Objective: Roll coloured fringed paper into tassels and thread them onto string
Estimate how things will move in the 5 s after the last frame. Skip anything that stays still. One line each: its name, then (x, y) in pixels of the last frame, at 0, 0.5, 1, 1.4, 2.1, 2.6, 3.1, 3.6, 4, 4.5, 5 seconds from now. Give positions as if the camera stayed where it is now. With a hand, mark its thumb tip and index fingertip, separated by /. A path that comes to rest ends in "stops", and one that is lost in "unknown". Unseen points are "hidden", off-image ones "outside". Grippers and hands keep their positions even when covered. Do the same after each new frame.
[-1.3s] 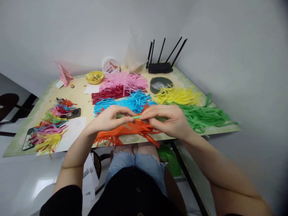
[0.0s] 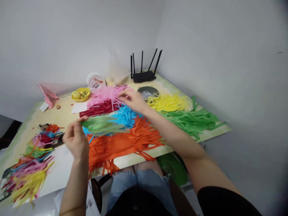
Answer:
light green fringed paper tassel: (100, 125) (87, 155) (92, 158) (106, 154) (100, 177) (104, 174) (110, 168) (111, 170) (116, 170) (111, 166) (110, 174)
left hand: (81, 123)/(85, 122) (71, 144)/(73, 142) (85, 140)/(84, 140) (106, 135)/(107, 133) (102, 155)/(103, 153) (106, 151)/(107, 152) (110, 149)/(112, 150) (112, 147)/(113, 147) (116, 148)/(117, 149) (112, 146)/(113, 146) (112, 150)/(113, 151)
right hand: (122, 99)/(120, 98) (140, 97)/(143, 95) (139, 90)/(138, 90) (110, 128)/(110, 123) (97, 156)/(101, 148) (101, 154)/(105, 147) (109, 149)/(111, 147) (109, 149)/(110, 143) (113, 150)/(114, 145) (114, 146)/(117, 141) (111, 154)/(115, 147)

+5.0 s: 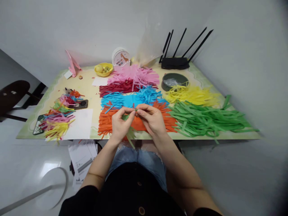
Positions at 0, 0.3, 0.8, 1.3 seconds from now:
light green fringed paper tassel: (130, 128) (128, 121) (130, 131) (135, 132)
left hand: (135, 112)/(135, 113) (134, 114)/(134, 116) (135, 115)/(133, 115) (133, 119)/(128, 118)
right hand: (137, 111)/(138, 110) (135, 112)/(136, 112) (135, 113)/(134, 112) (134, 118)/(132, 117)

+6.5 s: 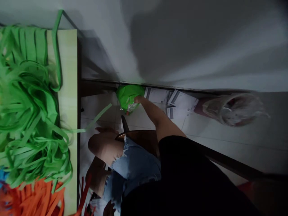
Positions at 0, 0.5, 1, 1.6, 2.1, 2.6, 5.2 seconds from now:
green bag of white strings: hidden hidden (128, 102) (144, 119) (130, 121) (145, 105) (157, 141)

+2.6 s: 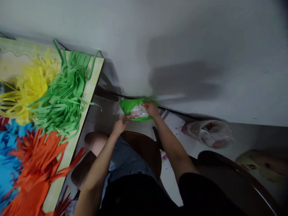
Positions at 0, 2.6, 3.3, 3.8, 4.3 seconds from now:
green bag of white strings: (137, 110) (142, 120) stops
left hand: (128, 122)/(127, 119) outside outside outside outside
right hand: (142, 105)/(143, 107) outside outside outside outside

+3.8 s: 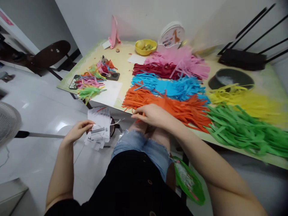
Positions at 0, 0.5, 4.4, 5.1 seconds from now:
white string: (115, 123) (130, 116) (173, 91) (169, 92)
left hand: (95, 125)/(95, 127) (127, 109)/(129, 106) (171, 87)/(158, 99) (167, 89)/(157, 100)
right hand: (130, 115)/(135, 117) (134, 111)/(129, 111) (228, 72)/(233, 71) (232, 65)/(235, 68)

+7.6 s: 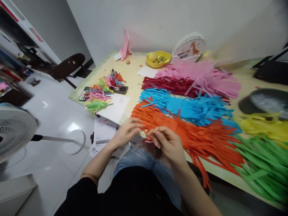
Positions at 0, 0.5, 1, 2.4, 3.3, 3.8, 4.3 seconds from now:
light green fringed paper tassel: (97, 106) (97, 106) (97, 106) (93, 109) hidden hidden (151, 113)
white string: (147, 139) (146, 138) (145, 138) (114, 111) (115, 110) (118, 114) (156, 138)
bunch of multicoloured paper tassels: (97, 95) (97, 95) (97, 95) (98, 97) (97, 100) (93, 109) (152, 114)
left hand: (139, 127)/(141, 127) (105, 101)/(105, 93) (105, 95)/(107, 95) (97, 95)/(97, 96) (102, 97)/(101, 96) (89, 95)/(87, 93) (155, 109)/(163, 104)
right hand: (154, 131)/(152, 136) (156, 132)/(155, 136) (154, 130)/(153, 134) (108, 93)/(111, 94) (112, 93)/(115, 92) (120, 93)/(119, 93) (172, 111)/(175, 101)

